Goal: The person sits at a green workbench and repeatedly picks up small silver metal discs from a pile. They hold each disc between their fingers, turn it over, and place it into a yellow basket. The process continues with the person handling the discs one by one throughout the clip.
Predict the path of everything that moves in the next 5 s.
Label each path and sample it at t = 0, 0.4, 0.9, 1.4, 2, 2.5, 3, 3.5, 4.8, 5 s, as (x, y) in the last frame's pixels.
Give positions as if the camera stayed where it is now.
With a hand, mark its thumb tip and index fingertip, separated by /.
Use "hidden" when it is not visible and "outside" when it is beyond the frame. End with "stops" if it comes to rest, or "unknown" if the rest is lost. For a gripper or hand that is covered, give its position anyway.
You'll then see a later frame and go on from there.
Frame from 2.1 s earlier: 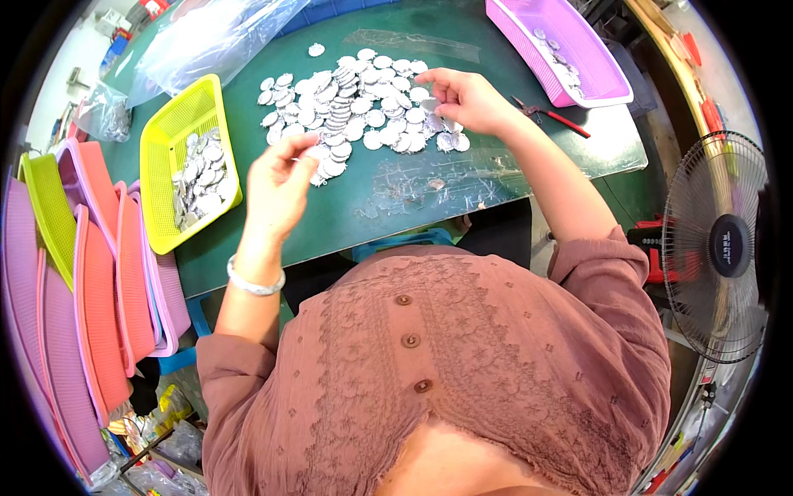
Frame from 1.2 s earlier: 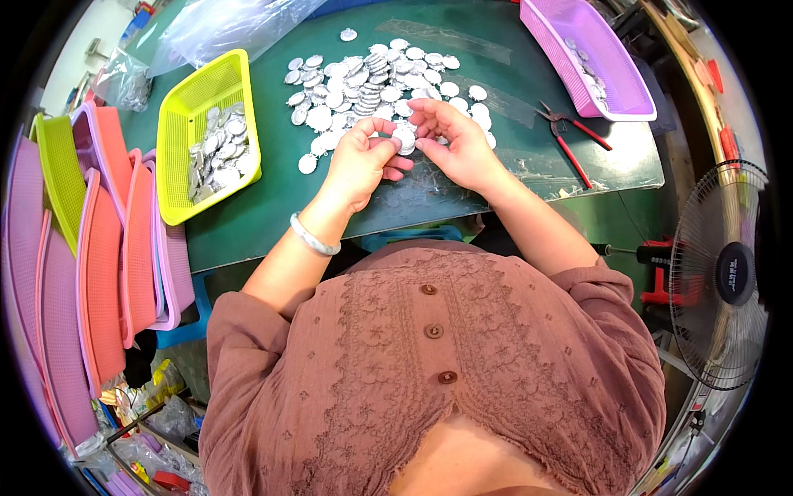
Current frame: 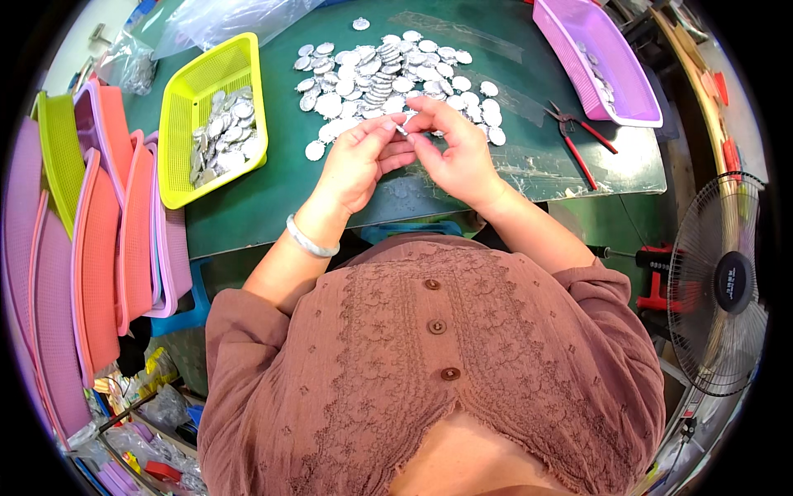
silver metal disc: (400, 128) (368, 136) (356, 166) (374, 161) (378, 157) (385, 162) hidden hidden hidden hidden
silver metal disc: hidden (398, 157) (396, 155) (393, 141) (383, 143) (393, 143) (619, 69) hidden hidden hidden
silver metal disc: hidden hidden hidden hidden hidden hidden hidden (456, 88) (405, 121) (404, 122)
left hand: (385, 121)/(406, 120) (348, 132)/(383, 119) (361, 144)/(369, 146) (379, 140)/(385, 139) (367, 136)/(395, 127) (381, 137)/(400, 130) (222, 106)/(224, 88) (323, 124)/(324, 107) (383, 123)/(395, 127) (383, 124)/(394, 128)
right hand: (416, 136)/(412, 105) (414, 146)/(408, 115) (403, 166)/(390, 121) (408, 151)/(420, 87) (418, 130)/(423, 81) (407, 143)/(400, 106) (622, 68)/(630, 55) (451, 94)/(446, 64) (421, 120)/(416, 99) (419, 121)/(415, 100)

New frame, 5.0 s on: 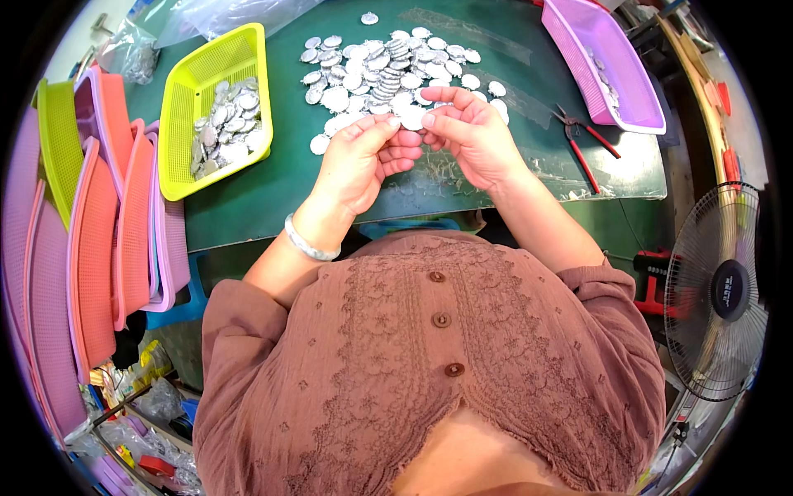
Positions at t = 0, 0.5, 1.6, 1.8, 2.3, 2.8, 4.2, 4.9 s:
silver metal disc: (413, 118) (408, 118) (368, 150) (363, 154) (380, 153) (386, 150) (387, 168) (381, 156)
silver metal disc: (401, 100) (401, 100) (401, 100) (398, 105) (403, 117) (401, 127) hidden hidden
silver metal disc: hidden hidden hidden hidden hidden hidden (417, 129) (408, 144)
left hand: (392, 120)/(403, 124) (389, 120)/(405, 119) (361, 135)/(381, 133) (366, 136)/(374, 138) (385, 131)/(394, 129) (386, 129)/(401, 124) (396, 138)/(404, 141) (388, 125)/(404, 134)
right hand: (429, 118)/(425, 97) (425, 128)/(429, 90) (419, 108)/(404, 80) (409, 112)/(393, 83) (410, 128)/(410, 82) (416, 131)/(413, 92) (418, 146)/(421, 100) (429, 141)/(423, 113)

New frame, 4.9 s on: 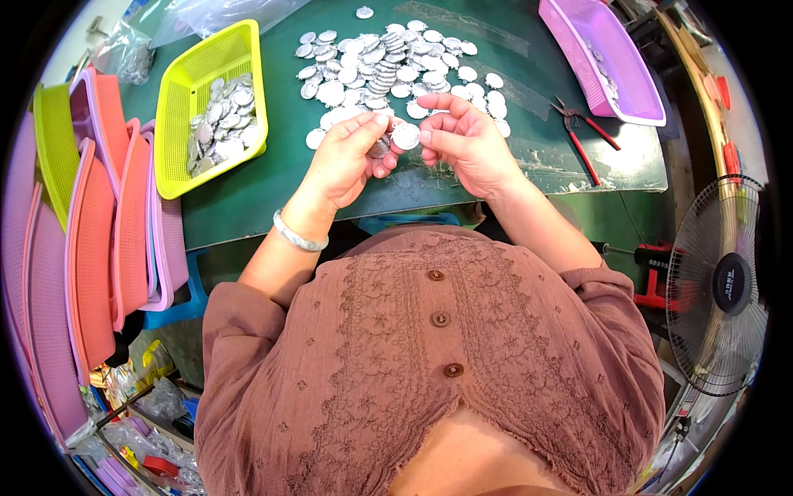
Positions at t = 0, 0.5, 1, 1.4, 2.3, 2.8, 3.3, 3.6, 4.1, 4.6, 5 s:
silver metal disc: (405, 136) (412, 129) (410, 122) (406, 127) (376, 154) (380, 157) (385, 156) (386, 156) (393, 156) (384, 156) hidden
silver metal disc: (418, 109) (418, 109) (418, 109) (418, 109) (418, 108) (406, 125) (408, 128) (411, 126) (402, 121) (397, 132) (216, 87)
left hand: (384, 118)/(400, 127) (392, 127)/(395, 122) (393, 121)/(405, 117) (388, 125)/(411, 121) (384, 137)/(390, 131) (389, 130)/(396, 130) (394, 128)/(401, 126) (393, 128)/(403, 123) (396, 129)/(415, 119) (382, 127)/(411, 122) (211, 82)/(222, 77)
right hand: (426, 133)/(420, 106) (428, 127)/(429, 103) (428, 130)/(431, 101) (426, 137)/(426, 105) (422, 117)/(416, 81) (421, 136)/(407, 89) (425, 130)/(421, 93) (427, 125)/(425, 92) (423, 137)/(420, 101) (448, 122)/(448, 92) (458, 124)/(453, 85)

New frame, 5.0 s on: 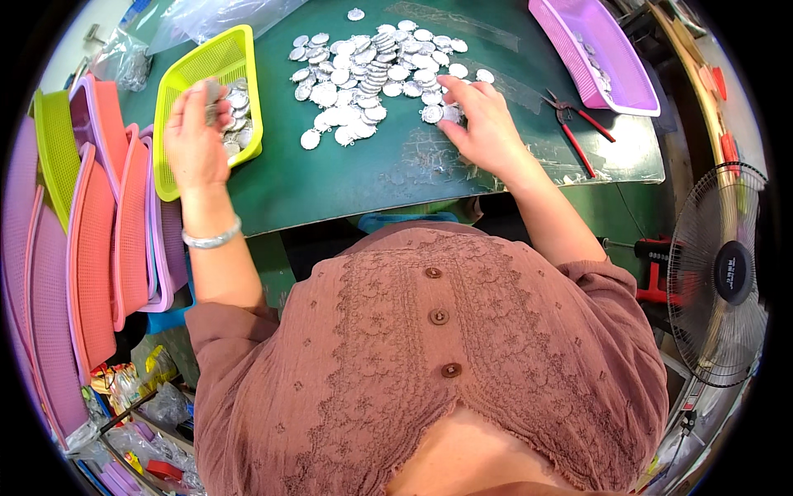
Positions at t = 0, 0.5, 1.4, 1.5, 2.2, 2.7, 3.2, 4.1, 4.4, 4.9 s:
silver metal disc: (431, 114) (426, 113) (395, 129) (393, 131) (391, 134) (392, 135) (391, 156) (392, 149) (392, 146) (384, 150)
silver metal disc: hidden hidden hidden hidden (450, 115) (441, 116) (414, 141) (399, 128) (394, 129) (393, 134)
left hand: (207, 87)/(218, 82) (345, 117)/(345, 103) (384, 122)/(401, 112) (382, 122)/(405, 111) (371, 121)/(404, 117) (379, 128)/(406, 119) (398, 133)/(403, 137) (397, 130)/(407, 114) (386, 133)/(404, 112) (379, 130)/(401, 115)
right hand: (449, 121)/(443, 82) (434, 123)/(429, 80) (410, 139)/(414, 92) (411, 138)/(414, 91) (457, 125)/(449, 89) (448, 125)/(442, 87) (427, 148)/(411, 94) (418, 139)/(415, 98) (418, 138)/(415, 99) (454, 110)/(451, 80)

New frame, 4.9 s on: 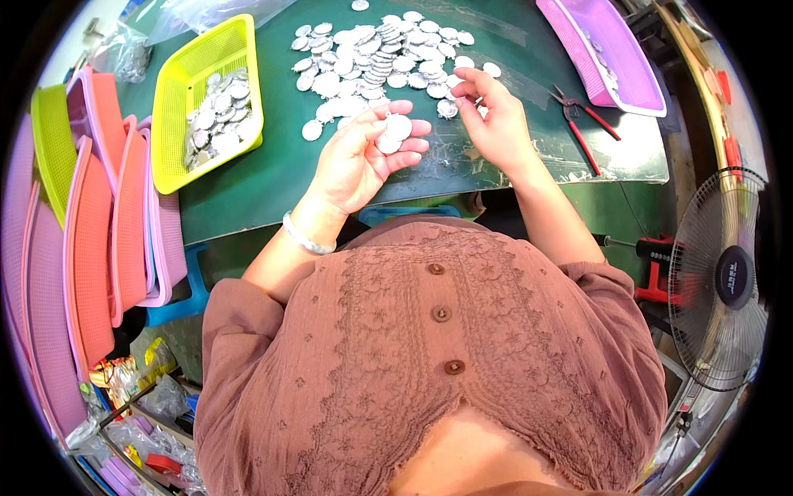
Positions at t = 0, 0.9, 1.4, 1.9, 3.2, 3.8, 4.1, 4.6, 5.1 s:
silver metal disc: (447, 108) (416, 112) (409, 128) (419, 119) (400, 121) stops
left hand: (383, 122)/(406, 107) (413, 129)/(416, 112) (402, 127)/(412, 110) (392, 120)/(405, 114) (383, 122)/(403, 116) stops
right hand: (460, 103)/(457, 72) (429, 115)/(428, 83) (428, 128)/(422, 93) (434, 115)/(433, 88) (447, 108)/(434, 75) (445, 103)/(435, 70) (445, 101)/(432, 69) (447, 100)/(432, 73) (429, 88)/(414, 60)

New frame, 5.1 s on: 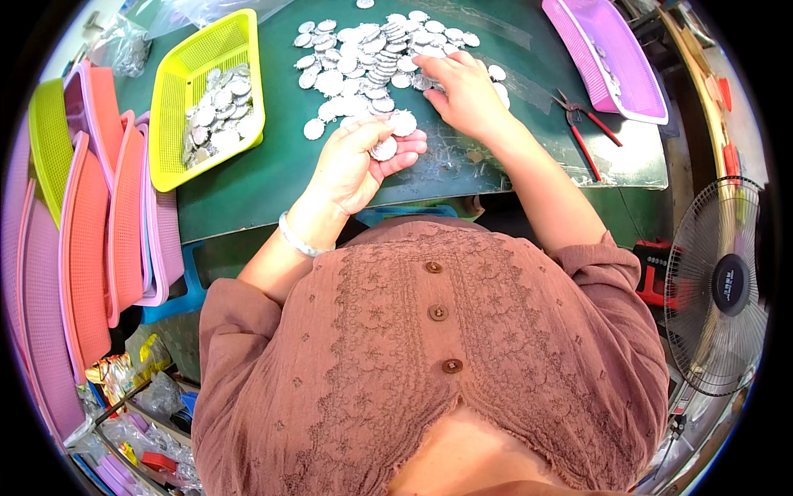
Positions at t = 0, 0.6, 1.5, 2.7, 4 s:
silver metal disc: hidden (422, 87) (428, 109) (417, 112) (276, 107)
right hand: (433, 89)/(419, 60) (432, 82)/(423, 57) (439, 101)/(429, 75) (431, 101)/(424, 82) (459, 103)/(457, 71)

